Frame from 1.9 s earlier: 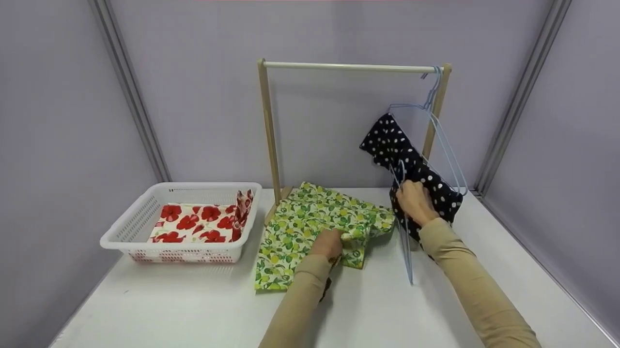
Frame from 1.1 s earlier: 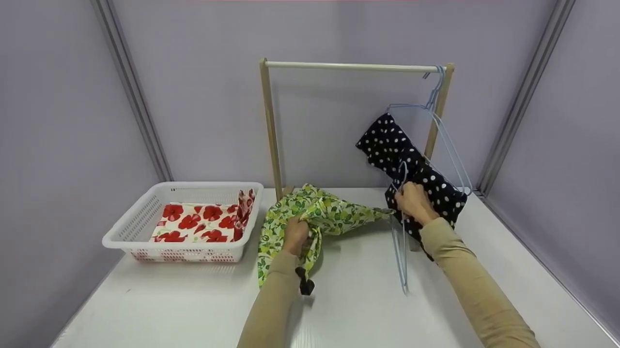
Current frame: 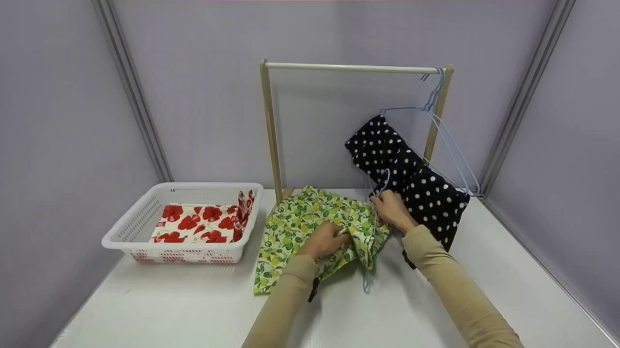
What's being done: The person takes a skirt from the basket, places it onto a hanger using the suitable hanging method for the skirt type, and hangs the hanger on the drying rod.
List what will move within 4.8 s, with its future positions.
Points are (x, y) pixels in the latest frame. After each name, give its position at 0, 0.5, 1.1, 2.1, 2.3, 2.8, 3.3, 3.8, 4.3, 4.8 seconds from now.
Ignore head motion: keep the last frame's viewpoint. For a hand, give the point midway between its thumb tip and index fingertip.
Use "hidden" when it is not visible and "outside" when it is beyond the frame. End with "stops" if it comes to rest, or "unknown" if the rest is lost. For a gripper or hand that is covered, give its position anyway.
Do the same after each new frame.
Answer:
green lemon-print skirt: (314, 234) (314, 238) (317, 240) (318, 241) (318, 242) (321, 243) (321, 247) (328, 243) stops
light blue wire hanger: (374, 229) (381, 230) (368, 229) (350, 226) (349, 225) (341, 230) (325, 229) stops
left hand: (342, 241) (351, 250) (362, 245) (352, 239) (351, 224) (342, 205) (331, 208) stops
right hand: (372, 206) (374, 206) (365, 208) (363, 246) (365, 252) (358, 248) (357, 249) (358, 244) (351, 247) (351, 244)

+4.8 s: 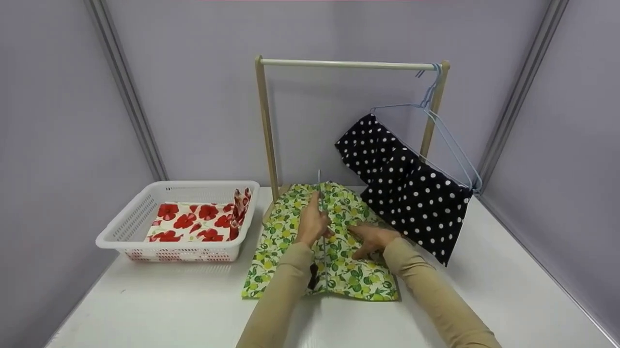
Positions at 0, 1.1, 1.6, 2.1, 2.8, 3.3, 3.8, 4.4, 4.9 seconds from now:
green lemon-print skirt: (325, 243) (323, 244) (324, 244) (324, 242) (326, 234) (325, 229) (330, 208) (341, 201) (354, 198)
light blue wire hanger: (323, 228) (320, 228) (319, 228) (321, 225) (327, 210) (332, 203) (348, 179) (359, 161) (368, 145)
left hand: (326, 202) (321, 203) (316, 205) (324, 200) (326, 187) (330, 180) (346, 225) (350, 236) (363, 235)
right hand: (348, 241) (343, 249) (342, 250) (342, 248) (330, 252) (328, 243) (343, 216) (353, 190) (357, 176)

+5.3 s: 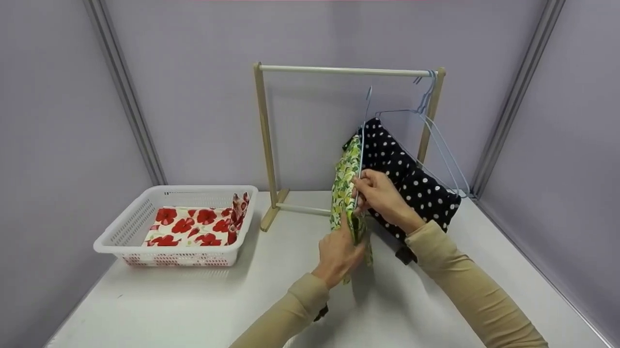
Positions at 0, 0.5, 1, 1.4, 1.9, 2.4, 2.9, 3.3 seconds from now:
green lemon-print skirt: (348, 198) (346, 195) (347, 199) (344, 195) (350, 184) (360, 182) (370, 168) (376, 167)
light blue wire hanger: (362, 153) (362, 153) (360, 155) (358, 153) (368, 144) (380, 140) (395, 128) (404, 126)
left hand: (354, 222) (349, 232) (350, 232) (348, 232) (350, 239) (360, 248) (364, 247) (369, 242)
right hand: (351, 183) (353, 184) (353, 187) (352, 187) (358, 182) (368, 177) (381, 170) (390, 165)

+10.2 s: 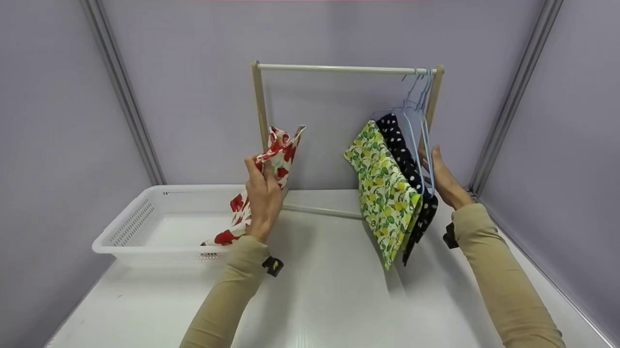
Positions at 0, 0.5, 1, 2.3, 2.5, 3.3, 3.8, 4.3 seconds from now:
white skirt with red flowers: (260, 189) (284, 223) (303, 248) (303, 250) (307, 253) (311, 253) (312, 248) (314, 255)
left hand: (267, 159) (329, 201) (350, 256) (300, 258) (296, 257) (281, 248) (282, 251) unknown
right hand: (428, 148) (429, 149) (433, 150) (397, 152) (387, 159) (352, 248) (349, 248) (353, 255)

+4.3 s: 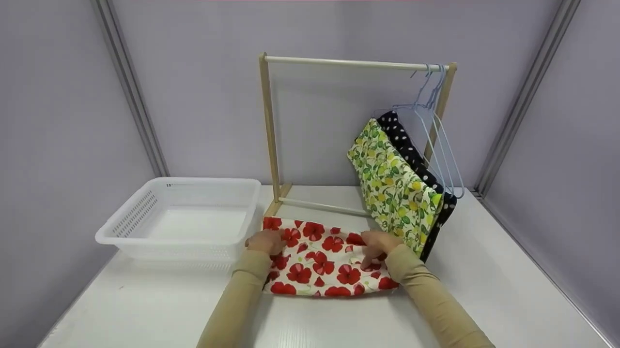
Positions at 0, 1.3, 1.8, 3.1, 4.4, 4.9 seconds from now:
white skirt with red flowers: (325, 259) (314, 262) (326, 207) (327, 213) stops
right hand: (361, 257) (343, 230) (365, 183) (358, 220) (360, 232) (357, 220)

